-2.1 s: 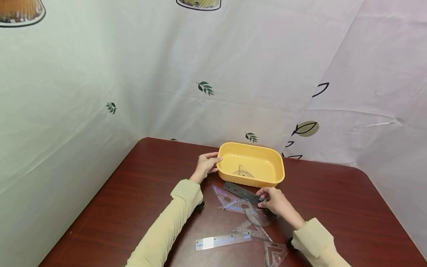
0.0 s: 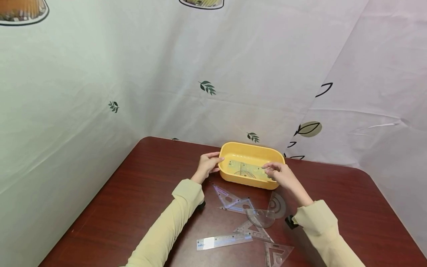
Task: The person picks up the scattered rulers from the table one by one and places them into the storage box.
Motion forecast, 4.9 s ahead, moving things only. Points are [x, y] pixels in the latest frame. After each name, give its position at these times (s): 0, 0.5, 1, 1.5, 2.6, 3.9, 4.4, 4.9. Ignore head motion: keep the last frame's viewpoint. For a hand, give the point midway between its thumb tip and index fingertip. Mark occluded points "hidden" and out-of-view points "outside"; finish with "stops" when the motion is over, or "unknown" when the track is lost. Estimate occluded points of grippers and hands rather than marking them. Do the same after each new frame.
right hand: [263, 171] [256, 172] [253, 176] [255, 177] [257, 167] [277, 196] [276, 207] [276, 209]

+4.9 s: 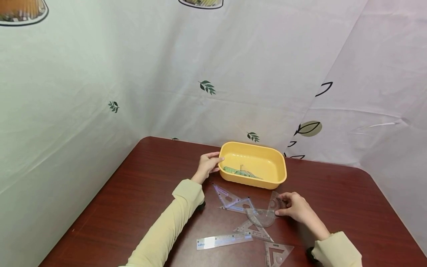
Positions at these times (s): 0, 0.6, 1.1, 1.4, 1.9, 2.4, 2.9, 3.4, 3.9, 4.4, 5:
clear plastic protractor: [261, 217] [261, 217] [261, 217] [261, 217] [261, 217] [261, 218] [262, 217] [265, 216] [263, 209] [259, 190] [256, 177]
right hand: [276, 209] [276, 206] [274, 205] [274, 206] [271, 210] [263, 223] [265, 222] [265, 215] [265, 207] [261, 189] [259, 175]

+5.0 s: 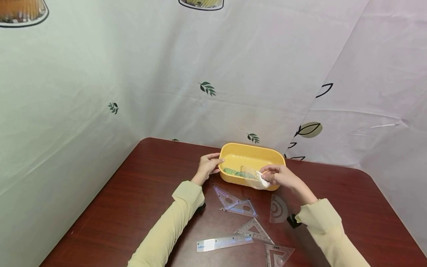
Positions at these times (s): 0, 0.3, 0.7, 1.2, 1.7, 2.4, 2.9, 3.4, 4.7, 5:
clear plastic protractor: [257, 179] [254, 167] [251, 169] [250, 172] stops
right hand: [259, 177] [256, 167] [254, 169] [253, 176] [254, 178] [255, 167] [254, 164] [246, 171] [222, 202] [220, 206]

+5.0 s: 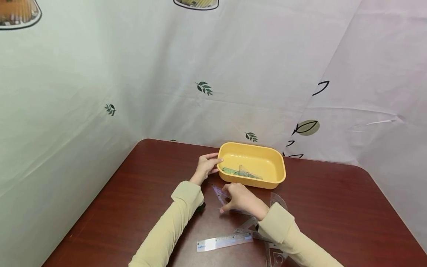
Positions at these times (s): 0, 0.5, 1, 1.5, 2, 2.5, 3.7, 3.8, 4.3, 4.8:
purple translucent set square: [222, 196] [222, 196] [223, 196] [223, 196] [223, 197] [222, 199] [230, 196] [230, 195] [237, 183] [241, 175]
right hand: [219, 206] [221, 211] [222, 205] [223, 206] [222, 202] [221, 200] [231, 191] [231, 190] [243, 178] [246, 170]

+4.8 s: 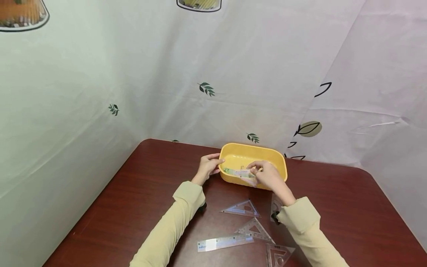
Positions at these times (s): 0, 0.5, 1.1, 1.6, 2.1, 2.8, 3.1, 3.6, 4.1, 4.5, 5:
right hand: [248, 171] [250, 167] [249, 171] [249, 175] [249, 175] [250, 168] [250, 164] [252, 168] [249, 176] [248, 187] [246, 203]

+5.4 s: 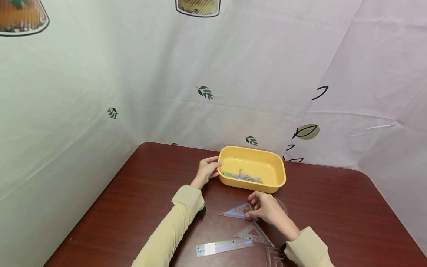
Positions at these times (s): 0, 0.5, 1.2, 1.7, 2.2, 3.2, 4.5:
blue translucent set square: [242, 212] [242, 212] [240, 211] [242, 212] [245, 212] [246, 192] [249, 169]
right hand: [245, 211] [245, 214] [246, 214] [247, 213] [250, 208] [252, 189] [257, 166]

